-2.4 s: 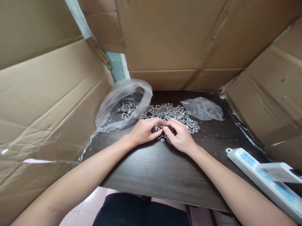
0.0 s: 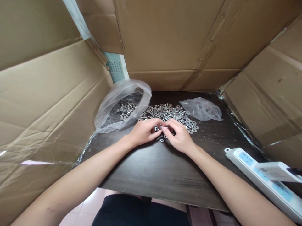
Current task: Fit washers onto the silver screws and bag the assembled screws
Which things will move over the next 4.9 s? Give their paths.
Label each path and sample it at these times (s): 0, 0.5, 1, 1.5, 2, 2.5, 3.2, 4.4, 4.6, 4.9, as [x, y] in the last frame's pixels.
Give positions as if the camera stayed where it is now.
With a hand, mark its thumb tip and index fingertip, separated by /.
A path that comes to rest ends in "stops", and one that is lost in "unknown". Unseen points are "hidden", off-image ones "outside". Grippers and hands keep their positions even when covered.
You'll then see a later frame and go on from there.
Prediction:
left hand: [162, 130]/[164, 127] [162, 130]/[163, 127] [162, 130]/[164, 126] [162, 130]/[163, 126] [164, 130]/[165, 126] [163, 128]/[158, 132] [161, 127]/[159, 131] [161, 128]/[161, 128] stops
right hand: [164, 127]/[163, 129] [164, 127]/[163, 129] [164, 128]/[162, 128] [163, 127]/[163, 129] [166, 125]/[166, 132] [172, 121]/[179, 133] [168, 124]/[167, 127] [165, 127]/[164, 128] stops

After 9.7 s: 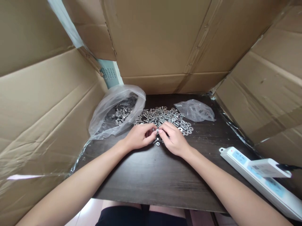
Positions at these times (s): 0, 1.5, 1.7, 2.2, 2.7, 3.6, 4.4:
silver screw with washer: [158, 131] [161, 126] [163, 124] [160, 127] [162, 124] [158, 128] [159, 129]
left hand: [156, 133]/[156, 132] [156, 130]/[159, 119] [156, 134]/[145, 142] [151, 125]/[155, 120] [156, 130]/[153, 135] [156, 129]/[153, 134] [157, 132]/[155, 133]
right hand: [160, 129]/[160, 134] [163, 126]/[163, 133] [164, 124]/[164, 131] [161, 127]/[160, 132] [163, 124]/[162, 129] [160, 128]/[158, 131] [159, 130]/[160, 133]

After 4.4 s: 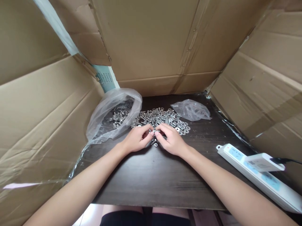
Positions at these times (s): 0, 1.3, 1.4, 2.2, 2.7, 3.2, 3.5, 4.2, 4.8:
left hand: [153, 134]/[152, 135] [152, 131]/[148, 138] [152, 131]/[148, 138] [152, 132]/[147, 138] [152, 132]/[147, 138] [152, 131]/[148, 137] [152, 132]/[147, 138] [151, 133]/[149, 137] [151, 133]/[149, 136]

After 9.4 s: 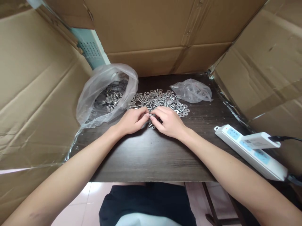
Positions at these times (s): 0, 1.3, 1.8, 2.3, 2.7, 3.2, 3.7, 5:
silver screw with washer: [151, 115] [160, 104] [158, 103] [158, 102] [158, 102] [157, 103] [158, 103] [152, 107]
left hand: [149, 115]/[147, 119] [118, 196]/[114, 201] [117, 168]/[116, 166] [118, 164]/[115, 163] [110, 209]/[114, 221] [121, 217]/[116, 222] outside [150, 105]/[146, 115]
right hand: [151, 117]/[151, 118] [160, 105]/[160, 112] [159, 104]/[157, 111] [160, 103]/[156, 108] [158, 104]/[156, 109] [159, 105]/[154, 108] [159, 104]/[157, 109] [153, 108]/[152, 112]

